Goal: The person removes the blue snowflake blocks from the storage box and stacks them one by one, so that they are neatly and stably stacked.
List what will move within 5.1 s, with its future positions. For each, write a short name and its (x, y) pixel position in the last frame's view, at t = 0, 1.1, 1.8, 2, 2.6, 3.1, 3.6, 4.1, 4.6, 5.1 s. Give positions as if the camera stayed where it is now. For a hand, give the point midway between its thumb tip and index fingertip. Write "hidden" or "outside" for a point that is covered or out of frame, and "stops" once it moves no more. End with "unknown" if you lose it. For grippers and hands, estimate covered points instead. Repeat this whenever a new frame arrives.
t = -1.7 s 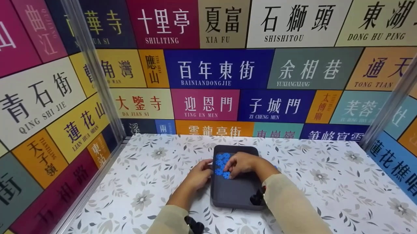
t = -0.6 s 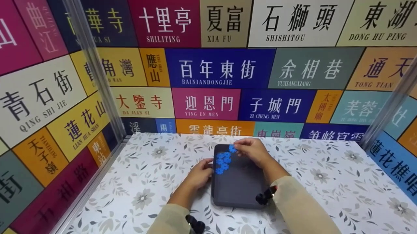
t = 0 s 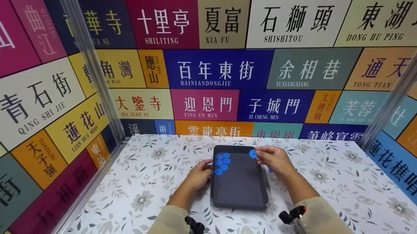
blue snowflake block: (253, 154) (273, 166) stops
right hand: (259, 147) (279, 160) (280, 162) (280, 162) (280, 163) (280, 162) (274, 157) (257, 155) (242, 148) (233, 146)

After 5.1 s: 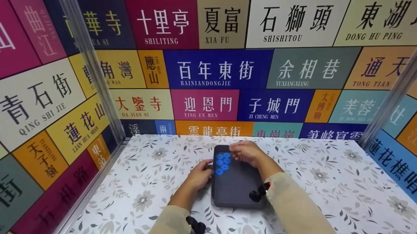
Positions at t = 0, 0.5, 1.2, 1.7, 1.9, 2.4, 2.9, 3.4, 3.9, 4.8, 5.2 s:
blue snowflake block: (225, 167) (225, 167) (225, 167) (225, 167) (224, 167) (225, 167) (226, 158) (239, 149) (265, 152) (273, 165) (273, 166)
right hand: (233, 145) (231, 152) (229, 163) (229, 164) (230, 164) (231, 160) (232, 153) (246, 144) (273, 146) (281, 159) (280, 160)

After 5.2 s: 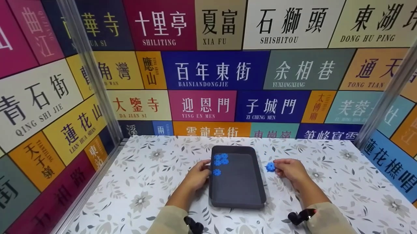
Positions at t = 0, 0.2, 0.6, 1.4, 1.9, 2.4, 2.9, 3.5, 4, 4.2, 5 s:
right hand: (277, 160) (277, 160) (277, 160) (278, 160) (273, 155) (255, 151) (237, 142) (234, 139) (231, 148) (230, 150) (229, 157)

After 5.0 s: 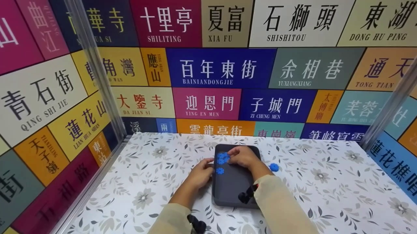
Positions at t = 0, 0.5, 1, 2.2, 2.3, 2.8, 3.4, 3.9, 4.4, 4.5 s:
blue snowflake block: (227, 160) (227, 160) (227, 160) (222, 148) (222, 145) (240, 147) (271, 153) (276, 160) (274, 165) (274, 165)
right hand: (232, 156) (232, 157) (231, 157) (228, 142) (228, 139) (246, 141) (276, 147) (282, 155) stops

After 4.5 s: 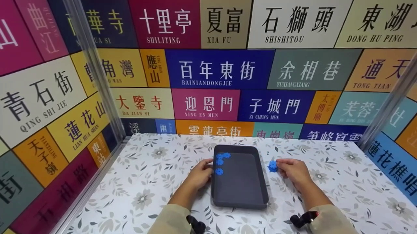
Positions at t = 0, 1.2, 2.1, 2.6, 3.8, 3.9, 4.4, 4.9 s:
right hand: (280, 159) (280, 161) (280, 162) (279, 162) (257, 153) (253, 152) (239, 139) (236, 135)

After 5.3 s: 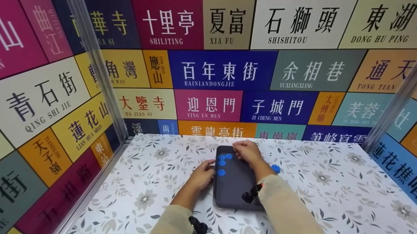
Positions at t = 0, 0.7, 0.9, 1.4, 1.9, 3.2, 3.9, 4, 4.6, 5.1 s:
blue snowflake block: (229, 156) (229, 156) (229, 156) (229, 156) (231, 157) (259, 150) (276, 162) (276, 163) (275, 167) (276, 168)
right hand: (238, 143) (235, 150) (234, 151) (234, 153) (234, 154) (265, 144) (282, 157) (283, 157) stops

